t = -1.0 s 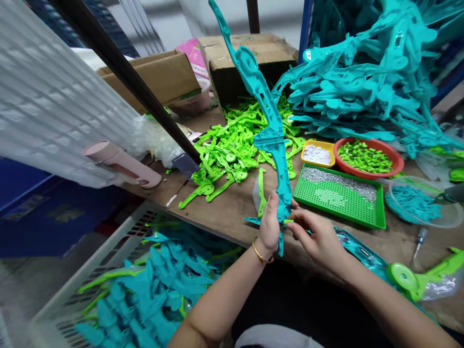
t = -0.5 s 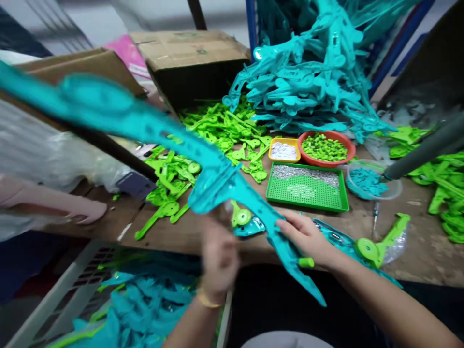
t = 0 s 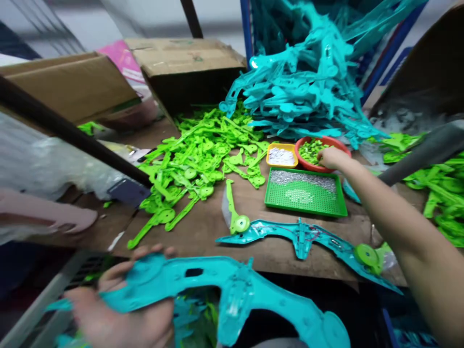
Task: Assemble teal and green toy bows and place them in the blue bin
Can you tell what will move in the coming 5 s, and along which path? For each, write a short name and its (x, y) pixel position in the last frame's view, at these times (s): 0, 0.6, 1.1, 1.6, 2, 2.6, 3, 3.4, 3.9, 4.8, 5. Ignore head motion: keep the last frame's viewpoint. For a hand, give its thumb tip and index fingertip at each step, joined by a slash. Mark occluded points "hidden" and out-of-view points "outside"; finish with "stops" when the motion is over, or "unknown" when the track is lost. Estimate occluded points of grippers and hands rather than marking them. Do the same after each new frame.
teal bow cover shell: (238, 295) (295, 323) (305, 322) (304, 325) (307, 329) (286, 295) (248, 243) (264, 253) (321, 205) (309, 231) (307, 234)
small green peg: hidden hidden (263, 259) (263, 263) (265, 267) (197, 266) hidden hidden hidden hidden hidden
left hand: (68, 298)/(131, 276) (226, 264)/(248, 260) (233, 256)/(261, 246) (237, 257)/(263, 248) (241, 255)/(268, 248) (179, 243)/(207, 229) (247, 268)/(235, 227) (262, 267)/(265, 250) (227, 223)/(224, 219) (236, 240)/(234, 240) (234, 250)/(228, 232)
right hand: (313, 156)/(314, 155) (309, 165)/(307, 160) (267, 261)/(261, 258) (266, 265)/(260, 263) (268, 272)/(263, 268) (321, 307)/(301, 289) (263, 288)/(251, 252) (304, 240)/(290, 218) (363, 229)/(360, 199) (351, 247)/(343, 224) (348, 249)/(340, 226)

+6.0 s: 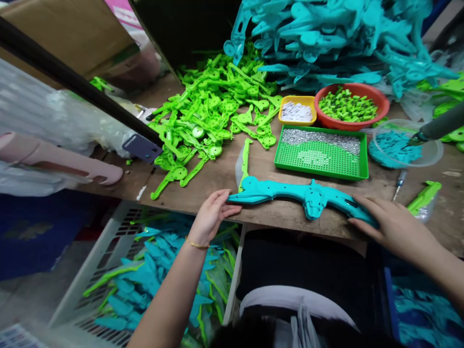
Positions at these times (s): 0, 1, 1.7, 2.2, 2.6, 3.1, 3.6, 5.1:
teal bow cover shell: (313, 198) (327, 207) (372, 211) (363, 207) (365, 209) (359, 214) (366, 213) (396, 213)
teal bow base with green limbs: (312, 206) (330, 212) (392, 211) (379, 208) (371, 210) (361, 218) (364, 219) (396, 220)
left hand: (227, 194)/(226, 192) (392, 232)/(372, 212) (404, 238)/(379, 218) (406, 232)/(381, 213) (428, 236)/(398, 213) (413, 215)/(376, 204) (394, 192)/(364, 192) (364, 202)/(326, 210)
right hand: (352, 221)/(351, 197) (412, 238)/(397, 244) (430, 243)/(415, 243) (421, 249)/(405, 248) (458, 254)/(435, 248) (448, 239)/(422, 234) outside/(444, 237) (310, 225)/(311, 243)

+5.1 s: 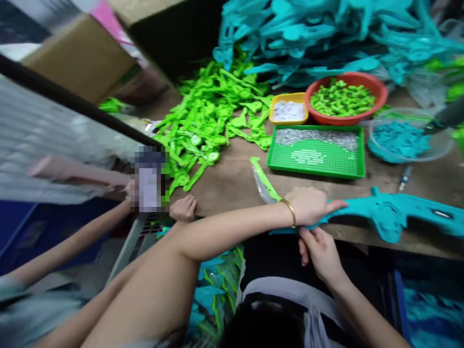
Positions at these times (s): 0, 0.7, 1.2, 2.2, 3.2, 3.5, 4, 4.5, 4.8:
teal bow cover shell: (388, 215) (353, 211) (373, 212) (344, 212) (334, 208) (336, 209) (344, 206) (376, 200) (404, 201)
teal bow base with green limbs: (388, 222) (353, 215) (373, 219) (342, 219) (332, 214) (335, 215) (343, 209) (375, 203) (404, 202)
left hand: (353, 203)/(319, 210) (346, 208)/(325, 214) (343, 204)/(321, 208) (308, 207)/(287, 204) (298, 196)/(284, 207) (297, 196)/(284, 206) (444, 253)/(411, 228) (437, 253)/(408, 230) (438, 253)/(406, 231)
right hand: (299, 227)/(302, 244) (270, 232)/(271, 238) (267, 229)/(268, 241) (386, 202)/(395, 216) outside/(457, 247) (445, 229)/(440, 225) (451, 244)/(444, 238) outside/(445, 275) outside/(457, 264)

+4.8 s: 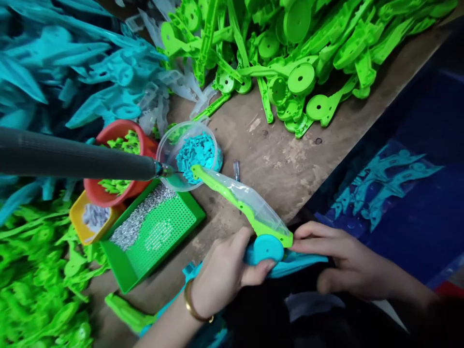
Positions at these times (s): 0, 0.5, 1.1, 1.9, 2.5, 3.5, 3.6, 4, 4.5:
teal bow cover shell: (190, 278) (198, 266) (217, 255) (216, 282) (227, 256) (177, 320) (154, 347) (154, 337) (157, 327)
teal bow base with green limbs: (190, 282) (198, 270) (218, 261) (219, 288) (232, 261) (183, 326) outside (160, 342) (163, 331)
left hand: (273, 260)/(259, 241) (278, 248)/(261, 234) (280, 216)/(276, 185) (276, 212)/(278, 188) (117, 338)/(113, 306) outside outside outside outside
right hand: (315, 290)/(288, 256) (308, 250)/(299, 244) (317, 212)/(316, 214) (277, 243)/(289, 251) (274, 241)/(288, 251) (240, 270)/(265, 258) (204, 252)/(233, 234) (194, 169)/(195, 162) (185, 197)/(192, 176)

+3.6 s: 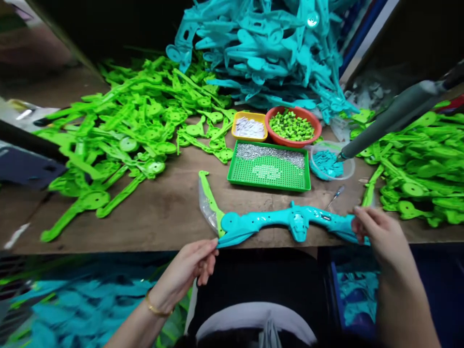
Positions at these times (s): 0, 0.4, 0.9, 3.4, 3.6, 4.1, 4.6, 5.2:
teal bow cover shell: (297, 220) (285, 220) (285, 218) (283, 218) (282, 218) (284, 218) (298, 223) (298, 223)
teal bow base with green limbs: (297, 226) (286, 223) (287, 220) (285, 214) (287, 214) (286, 216) (293, 225) (280, 227)
gray electric screwdriver: (392, 118) (392, 118) (392, 118) (392, 118) (392, 118) (392, 118) (329, 147) (281, 134)
left hand: (218, 241)/(216, 256) (206, 238)/(204, 252) (206, 235)/(203, 250) (206, 226)/(204, 251) (208, 226)/(206, 249) (208, 229)/(206, 248) (202, 196)/(196, 195) (207, 178)/(203, 175)
right hand: (351, 207)/(349, 213) (325, 167)/(327, 165) (354, 179)/(358, 175) (287, 213)/(287, 203) (287, 213)/(290, 204) (298, 206)/(296, 194) (309, 131)/(321, 125) (249, 136)/(258, 138)

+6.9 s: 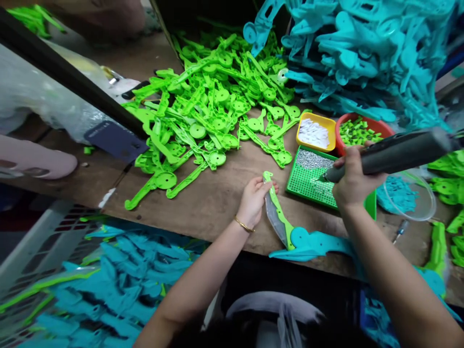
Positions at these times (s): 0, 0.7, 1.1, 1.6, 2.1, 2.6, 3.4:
teal bow cover shell: (349, 249) (347, 246) (365, 251) (342, 244) (352, 247) (354, 249) (371, 257)
teal bow base with green limbs: (349, 254) (348, 250) (364, 256) (343, 250) (354, 254) (357, 257) (371, 263)
gray electric screwdriver: (392, 155) (393, 169) (349, 194) (401, 169) (385, 155) (401, 158) (380, 236)
left hand: (274, 181)/(268, 179) (291, 219)/(270, 194) (292, 219)/(273, 194) (287, 218)/(275, 205) (299, 233)/(277, 208) stops
right hand: (351, 145)/(363, 142) (353, 160)/(365, 154) (290, 201)/(306, 183) (339, 171)/(353, 161) (349, 152)/(352, 152) (364, 152)/(374, 150) (314, 240)/(331, 215)

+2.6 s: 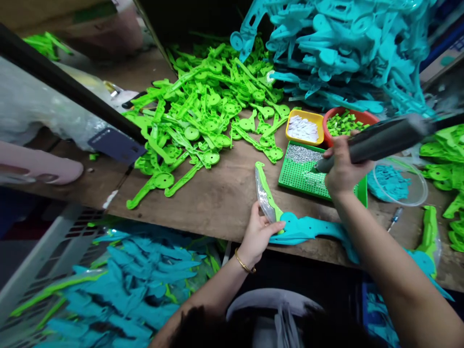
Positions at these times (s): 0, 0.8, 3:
teal bow cover shell: (347, 238) (355, 243) (354, 232)
gray electric screwdriver: (377, 142) (348, 213) (350, 201)
left hand: (288, 221)/(269, 202) (287, 222)/(269, 202) (279, 219)/(275, 209)
right hand: (341, 138)/(352, 136) (296, 222)/(309, 197) (306, 198)/(319, 181)

